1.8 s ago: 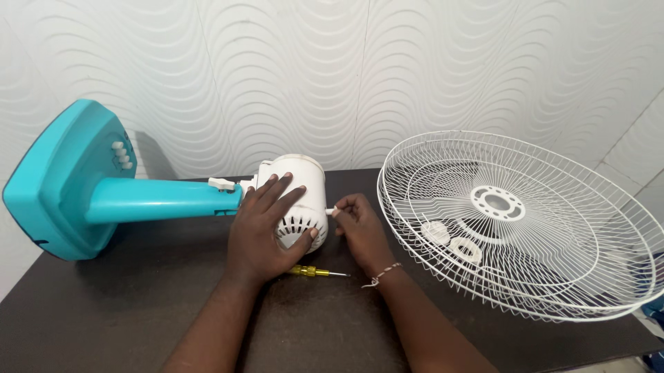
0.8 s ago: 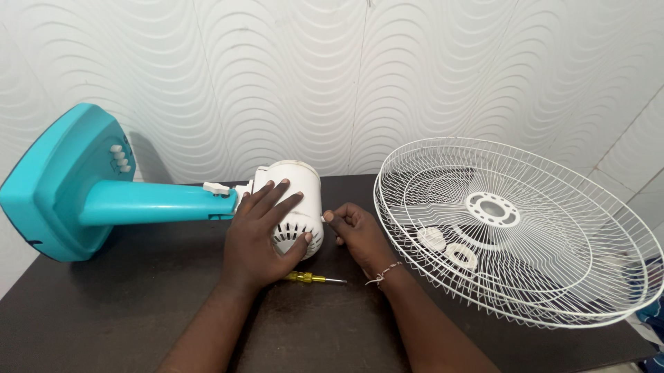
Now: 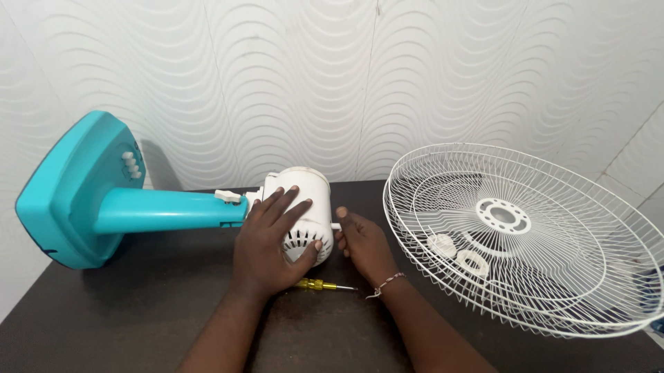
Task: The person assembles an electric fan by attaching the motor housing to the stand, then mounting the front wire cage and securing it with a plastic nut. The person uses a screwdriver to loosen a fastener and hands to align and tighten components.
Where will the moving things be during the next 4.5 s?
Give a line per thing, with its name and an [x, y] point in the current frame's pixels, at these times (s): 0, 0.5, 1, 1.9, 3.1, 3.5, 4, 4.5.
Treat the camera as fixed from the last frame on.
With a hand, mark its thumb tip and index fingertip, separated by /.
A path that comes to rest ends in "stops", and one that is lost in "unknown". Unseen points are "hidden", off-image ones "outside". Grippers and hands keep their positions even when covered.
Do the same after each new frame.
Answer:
left hand: [316, 243]/[309, 202] [315, 245]/[308, 202] [314, 244]/[308, 204] [314, 246]/[307, 206] [296, 209]/[265, 186] [296, 208]/[268, 181] [293, 202]/[270, 177] [293, 203]/[270, 179]
right hand: [340, 212]/[338, 238] [337, 226]/[340, 223] [333, 215]/[332, 234] [334, 228]/[336, 228] [334, 236]/[337, 225] [334, 223]/[338, 238] [337, 229]/[339, 230] [345, 228]/[346, 227]

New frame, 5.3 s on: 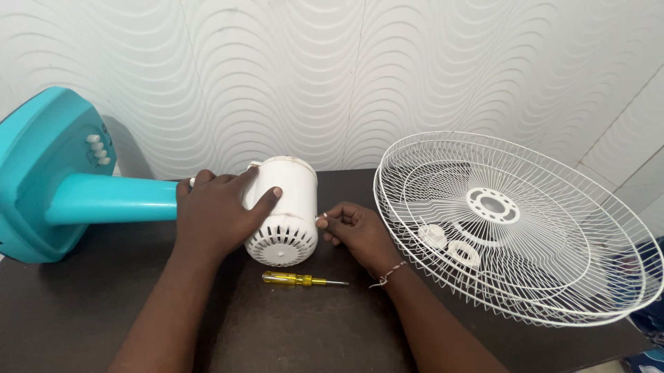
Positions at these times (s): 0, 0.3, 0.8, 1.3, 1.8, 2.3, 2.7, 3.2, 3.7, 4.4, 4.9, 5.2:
right hand: [320, 221]/[321, 224] [315, 215]/[332, 231] [321, 218]/[325, 213] [319, 223]/[323, 225] [316, 220]/[326, 233] [328, 203]/[327, 238] [323, 223]/[328, 217] [317, 214]/[325, 237] [316, 219]/[322, 209] [329, 208]/[329, 217] [325, 198]/[322, 235] [319, 222]/[329, 219]

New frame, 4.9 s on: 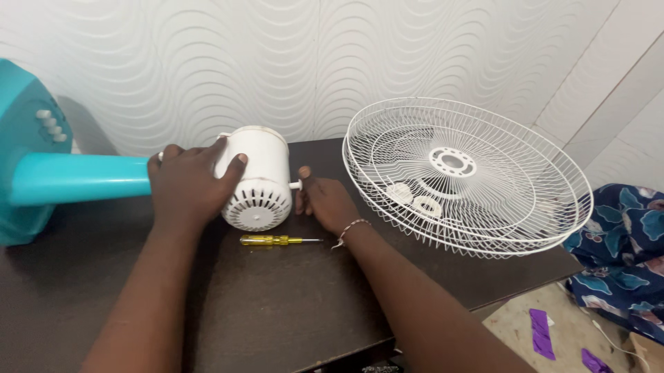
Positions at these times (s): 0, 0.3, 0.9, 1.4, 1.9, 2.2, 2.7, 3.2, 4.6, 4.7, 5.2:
right hand: [298, 166]/[298, 201] [293, 187]/[303, 185] [301, 191]/[305, 184] [296, 189]/[298, 183] [296, 179]/[298, 202] [299, 174]/[300, 207] [292, 187]/[301, 183] [292, 180]/[300, 184] [294, 186]/[300, 185] [291, 184]/[298, 188] [306, 175]/[299, 185]

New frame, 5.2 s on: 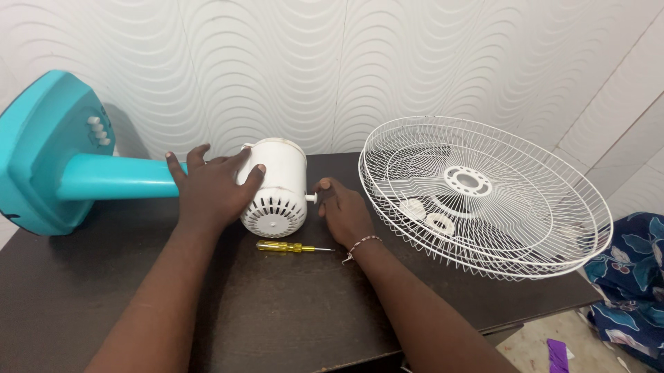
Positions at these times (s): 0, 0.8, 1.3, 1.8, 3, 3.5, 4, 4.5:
left hand: [262, 171]/[245, 151] [302, 180]/[286, 143] [301, 184]/[287, 147] [299, 187]/[247, 156] [301, 190]/[248, 163] [298, 191]/[246, 164] [297, 193]/[244, 163] [298, 193]/[241, 158]
right hand: [324, 183]/[316, 192] [314, 191]/[316, 192] [310, 185]/[307, 204] [317, 179]/[313, 208] [307, 201]/[311, 193] [304, 203]/[310, 196] [296, 201]/[311, 204] [311, 201]/[305, 187]

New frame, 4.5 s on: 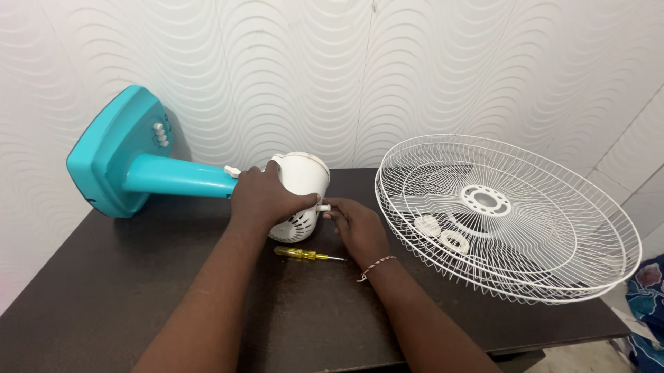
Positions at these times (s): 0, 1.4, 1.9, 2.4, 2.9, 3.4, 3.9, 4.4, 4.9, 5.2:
right hand: [330, 212]/[326, 199] [331, 201]/[329, 223] [337, 213]/[332, 208] [331, 209]/[331, 214] [327, 211]/[337, 209] [325, 210]/[330, 209] [326, 203]/[326, 221] [332, 215]/[330, 205] [317, 210]/[326, 223] [332, 214]/[334, 205]

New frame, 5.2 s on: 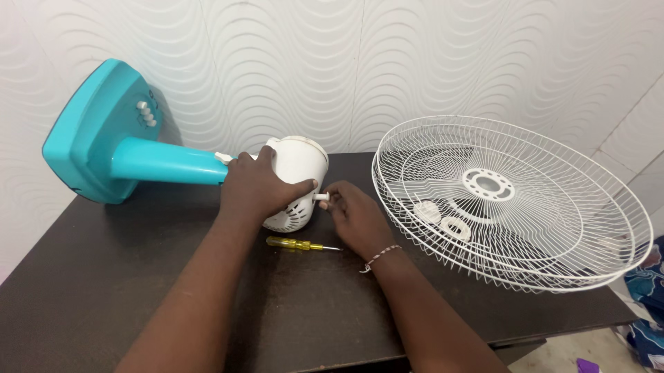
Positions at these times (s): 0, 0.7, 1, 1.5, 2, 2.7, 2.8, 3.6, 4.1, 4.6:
right hand: [330, 203]/[331, 193] [317, 202]/[326, 203] [321, 190]/[333, 220] [320, 197]/[332, 193] [323, 190]/[330, 201] [316, 199]/[328, 198] [315, 198]/[325, 197] [327, 180]/[323, 223] [323, 200]/[329, 196] [327, 185]/[328, 204]

